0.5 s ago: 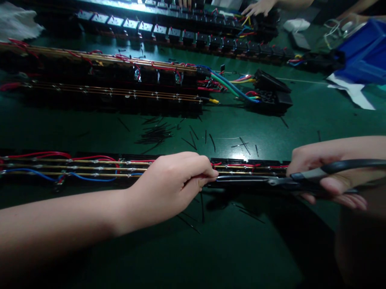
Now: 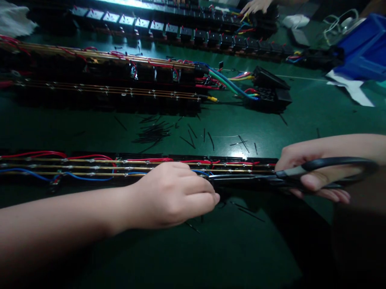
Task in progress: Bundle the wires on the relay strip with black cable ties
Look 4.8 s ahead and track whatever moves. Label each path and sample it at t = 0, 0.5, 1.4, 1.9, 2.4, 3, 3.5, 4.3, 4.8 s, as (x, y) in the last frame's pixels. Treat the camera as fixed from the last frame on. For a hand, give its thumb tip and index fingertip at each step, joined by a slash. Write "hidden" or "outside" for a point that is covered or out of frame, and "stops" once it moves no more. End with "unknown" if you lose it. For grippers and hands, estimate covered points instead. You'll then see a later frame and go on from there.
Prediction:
scissors with gray-black handles: (286, 178) (285, 178) (283, 178) (282, 178) (272, 134) (256, 126) (250, 125) stops
left hand: (210, 198)/(215, 200) (210, 202)/(212, 201) (209, 202)/(209, 202) (210, 202)/(211, 203) (196, 166)/(201, 162) (192, 153)/(192, 149) (183, 154)/(181, 157) (171, 177)/(175, 154) (170, 178)/(175, 154)

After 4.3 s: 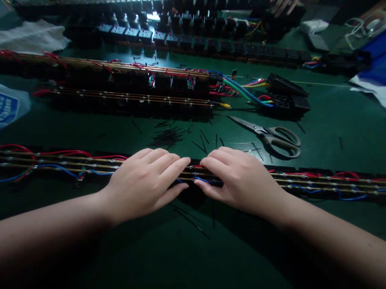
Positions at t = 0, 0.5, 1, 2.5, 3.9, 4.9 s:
left hand: (184, 182)/(189, 159) (183, 182)/(189, 159) (176, 179)/(188, 155) (180, 185)/(189, 164) (179, 189)/(197, 177) (179, 189)/(197, 177)
right hand: (196, 179)/(204, 170) (198, 184)/(198, 168) (196, 181)/(198, 173) (210, 181)/(213, 173) (209, 181)/(210, 172) (209, 182)/(209, 172)

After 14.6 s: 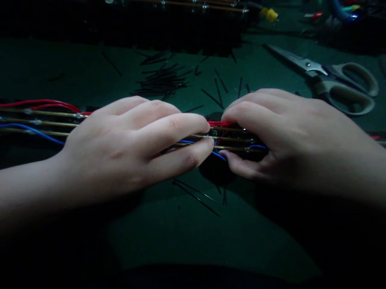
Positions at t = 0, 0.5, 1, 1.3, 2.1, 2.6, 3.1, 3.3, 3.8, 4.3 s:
left hand: (177, 155)/(208, 144) (178, 159)/(210, 144) (186, 161)/(202, 135) (190, 159)/(194, 130) (191, 163)/(202, 128) (173, 153)/(209, 146) (175, 148)/(204, 134) (175, 149)/(204, 134) (173, 153)/(206, 140) (172, 152)/(206, 140)

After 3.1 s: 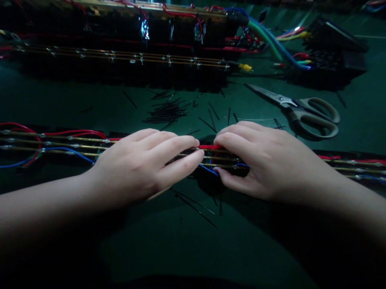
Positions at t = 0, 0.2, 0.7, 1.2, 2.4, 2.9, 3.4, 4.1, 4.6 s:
right hand: (219, 164)/(219, 154) (219, 164)/(220, 155) (220, 165)/(219, 154) (219, 164)/(220, 154) (217, 166)/(216, 153) (217, 163)/(215, 151) (216, 164)/(213, 151) (218, 164)/(212, 149) (217, 165)/(216, 151)

